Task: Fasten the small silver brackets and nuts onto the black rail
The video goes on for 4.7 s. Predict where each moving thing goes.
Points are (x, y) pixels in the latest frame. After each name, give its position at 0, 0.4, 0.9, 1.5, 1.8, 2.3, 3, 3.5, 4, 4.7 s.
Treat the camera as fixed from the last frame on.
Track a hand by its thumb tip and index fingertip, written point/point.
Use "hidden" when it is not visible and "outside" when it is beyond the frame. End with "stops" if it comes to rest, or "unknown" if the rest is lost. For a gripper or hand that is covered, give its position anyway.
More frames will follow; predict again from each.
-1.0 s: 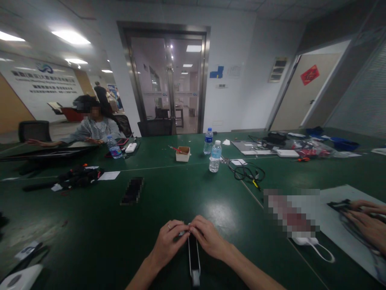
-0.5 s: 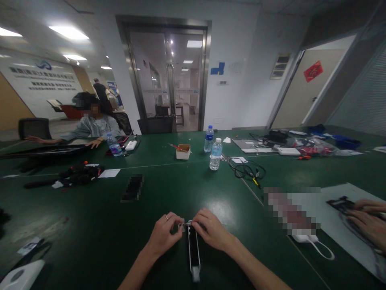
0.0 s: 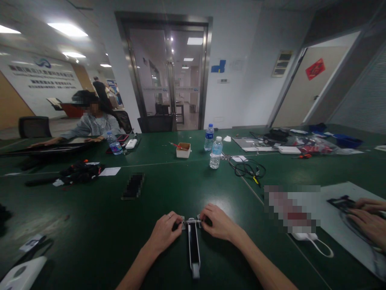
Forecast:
black rail with silver sides: (194, 246) (194, 245) (194, 245) (193, 245) (193, 244) (193, 245) (192, 245) (192, 245) (193, 244) (215, 215)
left hand: (181, 226)/(183, 225) (181, 225)/(183, 224) (181, 224)/(183, 223) (182, 224)/(184, 223) (182, 223)/(183, 224) (182, 224)/(183, 223) (182, 224)/(183, 222) (182, 224)/(183, 223) (182, 223)/(183, 223) (174, 216)/(176, 216)
right hand: (204, 222)/(202, 222) (204, 223)/(202, 223) (204, 223)/(201, 222) (203, 224)/(201, 222) (204, 224)/(201, 222) (203, 224)/(201, 222) (203, 224)/(201, 221) (203, 223)/(201, 222) (202, 224)/(199, 219) (210, 197)/(201, 189)

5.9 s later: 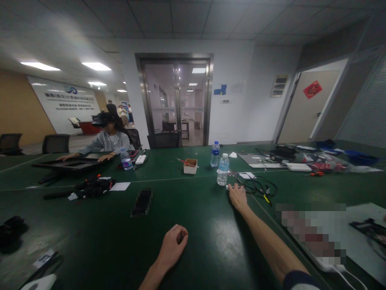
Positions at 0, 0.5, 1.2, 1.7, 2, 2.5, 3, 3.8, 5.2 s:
right hand: (232, 189)/(230, 187) (232, 190)/(229, 186) (233, 191)/(228, 186) (232, 192)/(229, 186) (229, 189)/(235, 185) (230, 190)/(240, 189) (231, 189)/(241, 189) (233, 195)/(239, 193) (233, 197)/(237, 196)

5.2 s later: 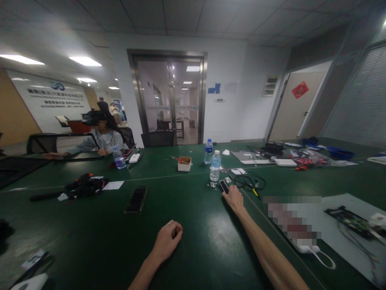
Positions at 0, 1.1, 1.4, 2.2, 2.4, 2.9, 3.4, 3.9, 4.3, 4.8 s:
black rail with silver sides: (225, 189) (227, 189) (227, 190) (226, 192) (226, 191) (208, 222) (197, 262) (197, 256) stops
left hand: (180, 232)/(182, 233) (180, 232)/(182, 233) (180, 232)/(183, 234) (180, 232)/(182, 233) (180, 232)/(182, 234) (182, 231)/(185, 228) (190, 243)/(195, 245) stops
right hand: (225, 192)/(229, 191) (227, 187)/(228, 192) (229, 187)/(228, 191) (228, 189)/(228, 195) (228, 189)/(228, 194) (211, 225)/(212, 226) (207, 221)/(213, 215) (218, 188)/(225, 180) (209, 185)/(216, 181) (205, 189)/(204, 187)

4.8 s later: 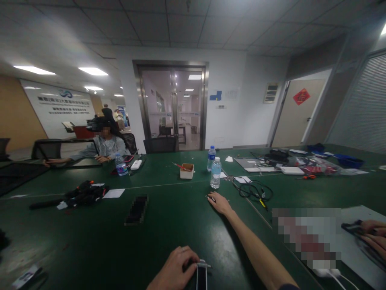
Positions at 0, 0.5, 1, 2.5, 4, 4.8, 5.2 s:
black rail with silver sides: (202, 280) (202, 282) (201, 280) outside (202, 287) stops
bunch of small silver brackets and nuts: (212, 199) (219, 235) stops
left hand: (197, 265)/(200, 266) (196, 265)/(200, 266) (196, 266)/(200, 267) (197, 263)/(201, 266) (194, 255)/(197, 258) stops
right hand: (209, 199)/(208, 196) (219, 215)/(222, 204) (212, 212)/(212, 215) (225, 223)/(221, 225) (205, 259)/(205, 257) (228, 230)/(224, 228) (221, 232)/(218, 235)

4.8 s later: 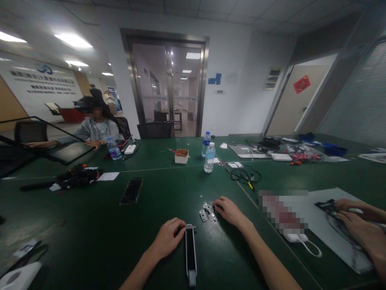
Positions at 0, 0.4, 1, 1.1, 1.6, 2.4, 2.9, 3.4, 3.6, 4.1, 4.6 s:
right hand: (217, 208)/(213, 207) (210, 209)/(207, 212) (202, 230)/(198, 230) (201, 230)/(199, 230) (200, 231)/(197, 228) (195, 230)/(189, 227) (213, 209)/(205, 203) (216, 207)/(215, 208) (217, 209)/(217, 211) (217, 206)/(218, 209) (204, 226)/(201, 225)

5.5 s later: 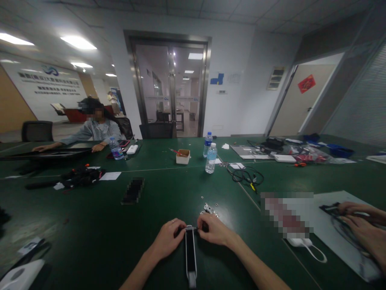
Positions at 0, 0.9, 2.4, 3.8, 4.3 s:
right hand: (202, 231)/(200, 231) (202, 231)/(199, 229) (202, 227)/(199, 229) (199, 230)/(195, 229) (211, 212)/(208, 212)

